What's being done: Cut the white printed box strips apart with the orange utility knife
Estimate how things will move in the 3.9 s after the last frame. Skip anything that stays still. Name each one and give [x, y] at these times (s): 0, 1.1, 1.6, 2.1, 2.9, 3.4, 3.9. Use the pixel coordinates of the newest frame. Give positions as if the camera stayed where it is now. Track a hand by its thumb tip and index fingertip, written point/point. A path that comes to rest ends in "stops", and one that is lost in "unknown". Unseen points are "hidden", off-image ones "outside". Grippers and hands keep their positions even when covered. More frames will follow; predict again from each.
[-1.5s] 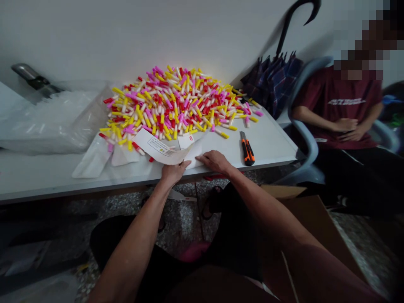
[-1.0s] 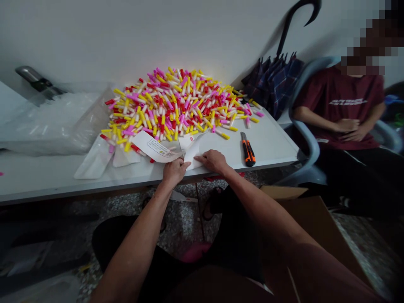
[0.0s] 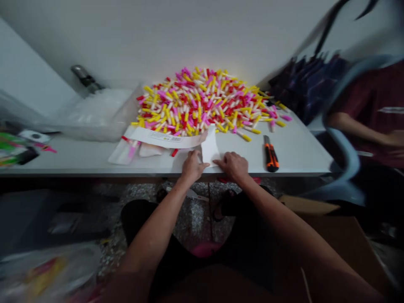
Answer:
orange and black utility knife: [270, 155] [268, 150] [244, 173] [239, 175] [235, 181] [230, 186] [226, 187]
long white box strip with barcode: [175, 141] [177, 143] [176, 147] [182, 143] [188, 145] [186, 146] hidden
left hand: [206, 164]/[200, 155] [206, 164]/[203, 147] [207, 162]/[201, 166] [210, 163]/[206, 162] [212, 162]/[212, 154] [213, 163]/[212, 150] unknown
right hand: [214, 160]/[224, 161] [263, 153]/[275, 150] [248, 182]/[246, 173] [242, 182]/[236, 172] [236, 189]/[234, 177] [232, 196]/[231, 184] [227, 195]/[226, 184]

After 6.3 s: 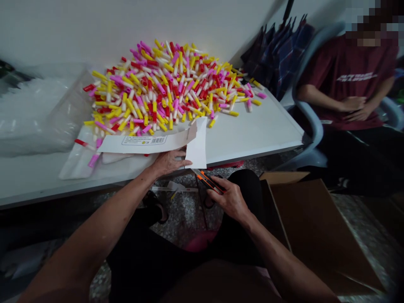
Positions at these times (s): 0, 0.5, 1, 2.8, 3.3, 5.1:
orange and black utility knife: [208, 182] [211, 178] [203, 192] [215, 200] [186, 220] hidden
long white box strip with barcode: [155, 143] [153, 142] [154, 144] [105, 196] [136, 199] [153, 249]
left hand: [191, 163]/[192, 158] [190, 159]/[190, 148] [189, 161]/[191, 150] [116, 208]/[125, 195] [161, 197]/[160, 212] outside/[136, 229]
right hand: [209, 190]/[207, 177] [216, 187]/[212, 175] [207, 194]/[204, 182] [223, 195]/[212, 213] [194, 223]/[191, 231] [198, 234]/[194, 228]

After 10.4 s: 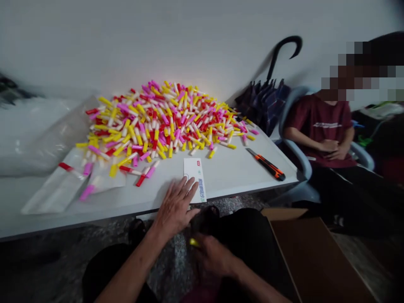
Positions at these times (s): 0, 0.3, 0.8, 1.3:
short white card piece with red logo: [195, 178] [194, 179] [165, 193] hidden
yellow and white pen: [194, 242] [246, 185] [247, 169] [252, 173]
left hand: [195, 208]/[199, 186] [190, 199]/[196, 189] [139, 205]/[146, 201] [90, 214]/[76, 210]
right hand: [199, 252]/[197, 250] [243, 189]/[237, 179] [240, 171]/[239, 161] unknown

